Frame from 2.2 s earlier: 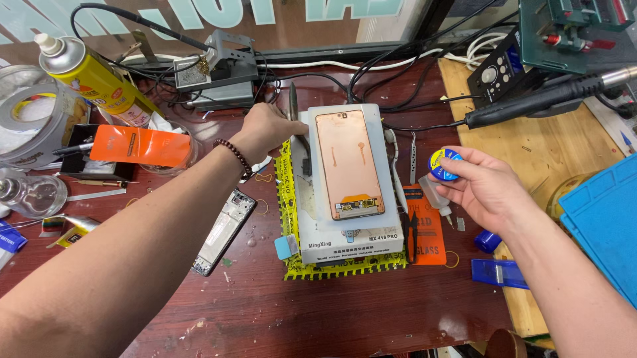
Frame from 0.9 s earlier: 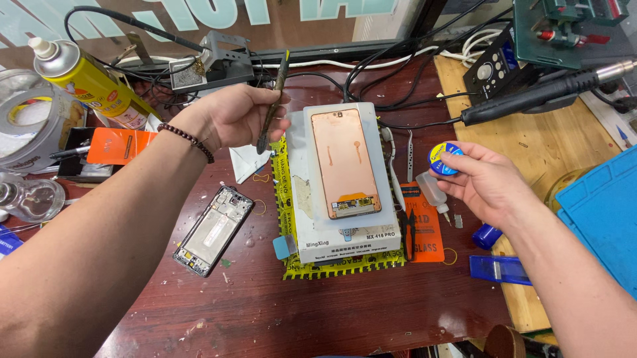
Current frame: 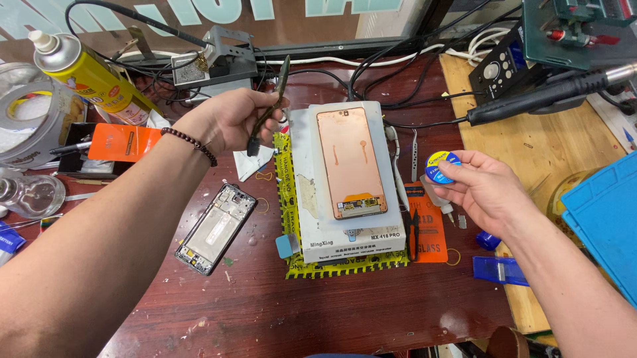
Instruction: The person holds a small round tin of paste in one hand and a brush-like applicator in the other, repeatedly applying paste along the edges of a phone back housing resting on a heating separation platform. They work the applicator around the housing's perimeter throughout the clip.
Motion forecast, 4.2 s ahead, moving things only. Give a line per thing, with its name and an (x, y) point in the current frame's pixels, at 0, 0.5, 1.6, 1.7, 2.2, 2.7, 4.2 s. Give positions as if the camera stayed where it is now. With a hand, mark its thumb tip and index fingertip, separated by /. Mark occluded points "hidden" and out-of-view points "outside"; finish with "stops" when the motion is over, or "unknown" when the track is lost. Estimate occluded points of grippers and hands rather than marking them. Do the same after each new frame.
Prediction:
small round blue and yellow tin: (443, 167) (437, 161) (422, 146) (422, 147) (417, 148) (423, 154) (431, 156)
black and yellow brush applicator: (273, 105) (263, 105) (238, 107) (237, 107) (243, 108) (255, 119) (283, 117)
left hand: (274, 96)/(282, 106) (265, 92)/(272, 102) (242, 95)/(249, 103) (241, 96)/(247, 104) (253, 101)/(254, 109) (258, 104)/(265, 113) (283, 104)/(294, 115)
right hand: (445, 163)/(441, 158) (440, 158)/(439, 151) (424, 143)/(424, 136) (424, 143)/(425, 136) (418, 144)/(420, 135) (425, 151)/(428, 141) (430, 153)/(434, 144)

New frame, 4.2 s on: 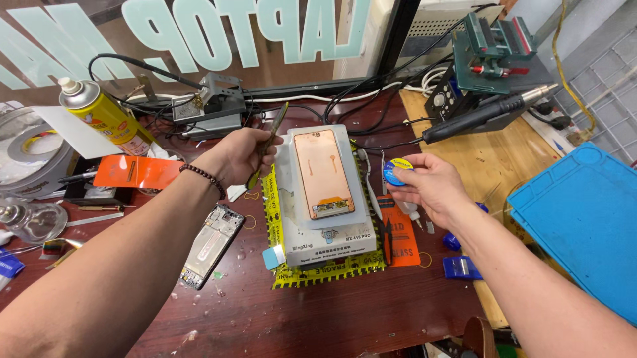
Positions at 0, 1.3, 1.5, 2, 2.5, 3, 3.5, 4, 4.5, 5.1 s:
small round blue and yellow tin: (399, 172) (393, 172) (390, 170) (384, 167) (386, 171) (398, 175) (407, 182) (405, 182) (392, 172) (379, 162)
black and yellow brush applicator: (268, 145) (261, 143) (257, 142) (248, 142) (247, 144) (261, 142) (268, 139) (268, 141) (254, 142) (241, 142)
left hand: (268, 134)/(278, 143) (266, 130)/(267, 135) (263, 128)/(264, 134) (253, 129)/(257, 135) (251, 130)/(260, 137) (269, 132)/(267, 138) (275, 132)/(273, 137) (276, 130)/(280, 136) (264, 133)/(264, 139) (248, 135)/(252, 141)
right hand: (398, 169)/(401, 162) (391, 168)/(398, 162) (387, 166)/(388, 154) (383, 160)/(390, 154) (385, 166)/(386, 158) (399, 170)/(398, 163) (409, 178)/(410, 171) (405, 178)/(408, 170) (392, 167)/(396, 160) (379, 157)/(386, 151)

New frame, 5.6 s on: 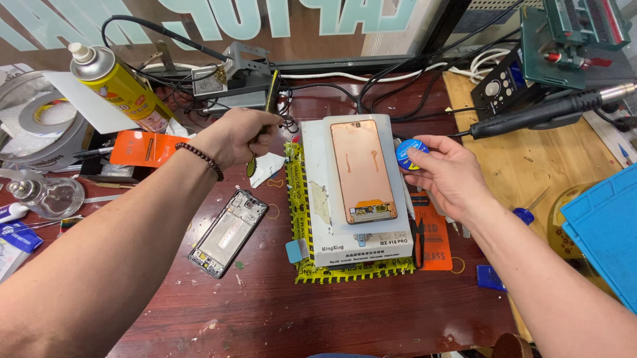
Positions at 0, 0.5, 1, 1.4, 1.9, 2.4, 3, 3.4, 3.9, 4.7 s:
small round blue and yellow tin: (412, 154) (413, 155) (417, 160) (424, 169) (438, 178) (438, 176) (434, 166) (431, 158) (427, 148) (418, 139)
black and yellow brush applicator: (264, 122) (265, 125) (271, 129) (283, 127) (294, 127) (295, 119) (288, 120) (280, 122) (272, 125) (262, 132)
left hand: (278, 119)/(270, 125) (264, 113)/(273, 123) (274, 117)/(281, 125) (286, 117)/(292, 126) (296, 115)/(302, 124) (298, 109)/(300, 117) (288, 109)/(293, 117) (282, 110)/(290, 119) (274, 112)/(281, 121) (261, 120)/(270, 128)
right hand: (414, 150)/(414, 141) (414, 150)/(416, 141) (418, 156)/(418, 148) (428, 165)/(427, 157) (439, 175)/(439, 166) (440, 173)/(440, 164) (437, 162)/(436, 153) (433, 155)/(432, 146) (430, 144)/(431, 137) (420, 135)/(423, 127)

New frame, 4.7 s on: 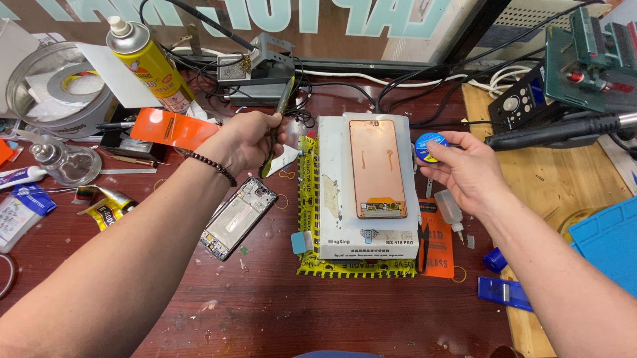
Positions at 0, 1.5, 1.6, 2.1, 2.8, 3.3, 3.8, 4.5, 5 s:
small round blue and yellow tin: (431, 148) (448, 172) (449, 174) (463, 184) (464, 178) (457, 172) (453, 165) (447, 157) (440, 152)
black and yellow brush applicator: (277, 125) (299, 122) (301, 123) (314, 123) (315, 125) (307, 127) (302, 129) (292, 134) (286, 138)
left hand: (277, 114)/(285, 123) (302, 111)/(308, 117) (303, 112)/(309, 118) (319, 113)/(322, 121) (316, 117)/(321, 124) (309, 117)/(315, 125) (305, 120)/(311, 127) (293, 122)/(300, 131) (287, 126)/(294, 135)
right hand: (433, 144)/(437, 136) (451, 169)/(453, 163) (453, 170)/(456, 164) (467, 180)/(470, 172) (468, 174)/(470, 166) (460, 168)/(463, 160) (457, 161)/(460, 155) (450, 153)/(453, 147) (445, 149)/(447, 142)

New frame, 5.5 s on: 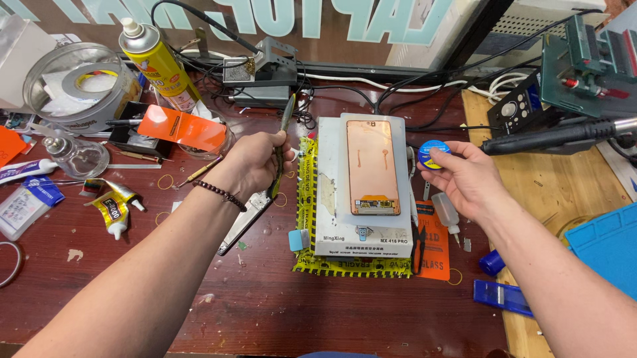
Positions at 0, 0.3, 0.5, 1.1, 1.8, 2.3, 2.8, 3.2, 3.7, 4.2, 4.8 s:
small round blue and yellow tin: (433, 154) (431, 152) (430, 151) (427, 145) (424, 144) (424, 146) (422, 149) (423, 149) (424, 148) (426, 149) (424, 154)
black and yellow brush applicator: (279, 144) (276, 148) (274, 149) (269, 156) (269, 161) (278, 162) (276, 145) (276, 145) (271, 147) (285, 145) (296, 143)
left hand: (281, 132)/(288, 141) (278, 136)/(282, 143) (275, 137)/(281, 145) (270, 144)/(277, 151) (266, 150)/(274, 154) (277, 153)/(279, 157) (272, 136)/(269, 140) (285, 127)/(285, 135) (265, 129)/(284, 135) (298, 133)/(294, 141) (306, 127)/(310, 142)
right hand: (436, 150)/(440, 145) (434, 147)/(438, 143) (433, 146)/(436, 141) (430, 142)/(432, 138) (428, 142)/(427, 138) (426, 143)/(426, 139) (425, 146)/(424, 142) (427, 145)/(425, 143) (427, 145)/(425, 142) (429, 146)/(429, 140) (426, 151)/(423, 147)

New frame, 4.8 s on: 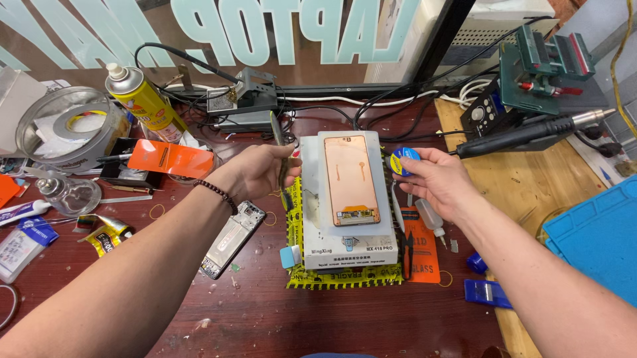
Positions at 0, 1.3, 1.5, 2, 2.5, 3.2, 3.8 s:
small round blue and yellow tin: (405, 161) (430, 182) (434, 182) (426, 179) (422, 174) (414, 166) (410, 160)
black and yellow brush applicator: (283, 161) (297, 162) (305, 164) (298, 160) (292, 163) (281, 172) (274, 181)
left hand: (290, 146)/(296, 160) (299, 146)/(308, 152) (307, 145)/(312, 153) (300, 145)/(309, 152) (295, 146)/(302, 156) (285, 153)/(291, 162) (279, 162)/(284, 170)
right hand: (406, 158)/(404, 154) (428, 176)/(429, 169) (431, 176)/(432, 170) (424, 173)/(424, 167) (422, 168)/(422, 161) (412, 161)/(417, 155) (409, 155)/(415, 149)

